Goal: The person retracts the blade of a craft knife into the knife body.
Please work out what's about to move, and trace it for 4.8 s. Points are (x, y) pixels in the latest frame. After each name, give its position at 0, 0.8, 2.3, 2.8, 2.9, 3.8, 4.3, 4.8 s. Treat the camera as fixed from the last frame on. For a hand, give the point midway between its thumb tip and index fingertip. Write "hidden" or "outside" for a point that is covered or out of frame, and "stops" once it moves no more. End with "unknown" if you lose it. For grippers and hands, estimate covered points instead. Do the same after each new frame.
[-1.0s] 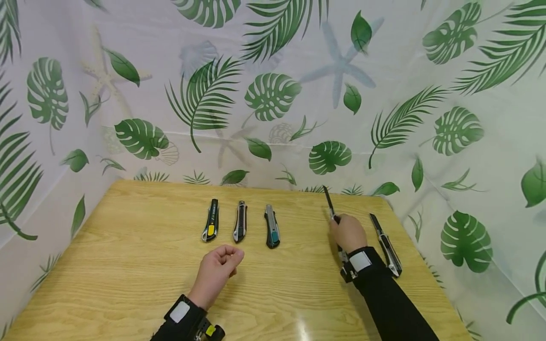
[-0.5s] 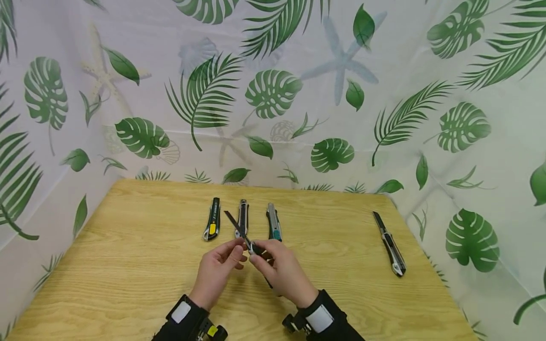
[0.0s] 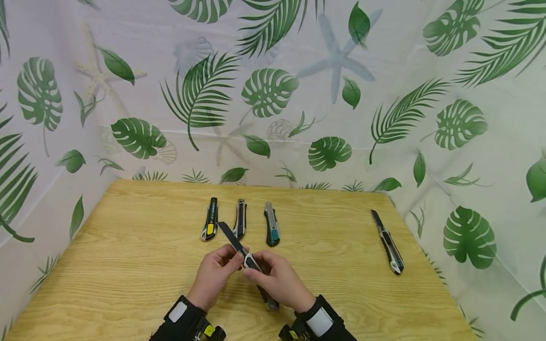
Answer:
black and silver craft knife: (257, 276) (259, 286) (253, 284) (250, 283) (250, 283) (247, 285) (243, 283) (247, 268)
left hand: (256, 244) (263, 250) (254, 246) (251, 245) (250, 245) (248, 246) (246, 243) (245, 237)
right hand: (256, 258) (258, 263) (255, 268) (252, 268) (252, 268) (251, 273) (251, 270) (251, 259)

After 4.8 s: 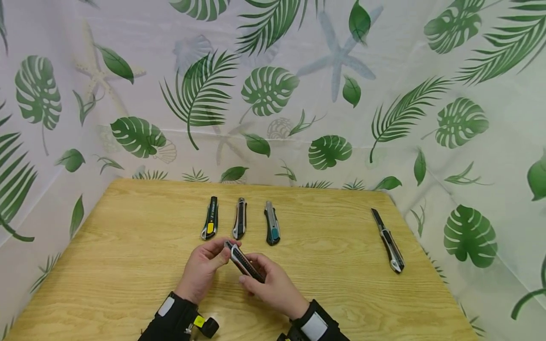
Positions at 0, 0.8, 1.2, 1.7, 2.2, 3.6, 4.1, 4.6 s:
black and silver craft knife: (247, 268) (312, 220) stops
black and silver craft knife: (392, 248) (392, 248) (392, 248) (392, 248) (390, 246) (269, 258) (256, 273) (254, 278)
left hand: (245, 237) (235, 245) (236, 245) (237, 246) (237, 246) (251, 236) (252, 241) (253, 246)
right hand: (251, 259) (318, 220) (315, 221) (355, 211) (380, 236) (265, 237) (253, 254) (256, 264)

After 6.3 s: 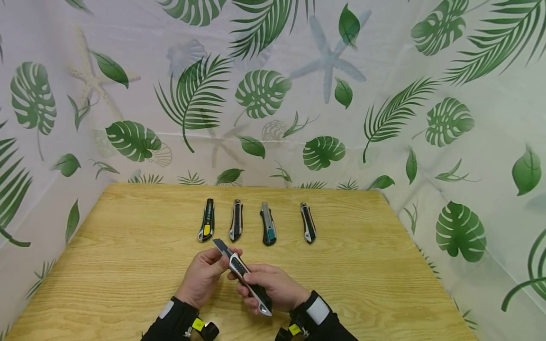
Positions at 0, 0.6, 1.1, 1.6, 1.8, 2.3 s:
black and silver craft knife: (248, 281) (247, 282) (243, 284) (244, 268) (247, 264) (304, 223)
right hand: (249, 267) (251, 272) (249, 274) (248, 259) (252, 255) (306, 219)

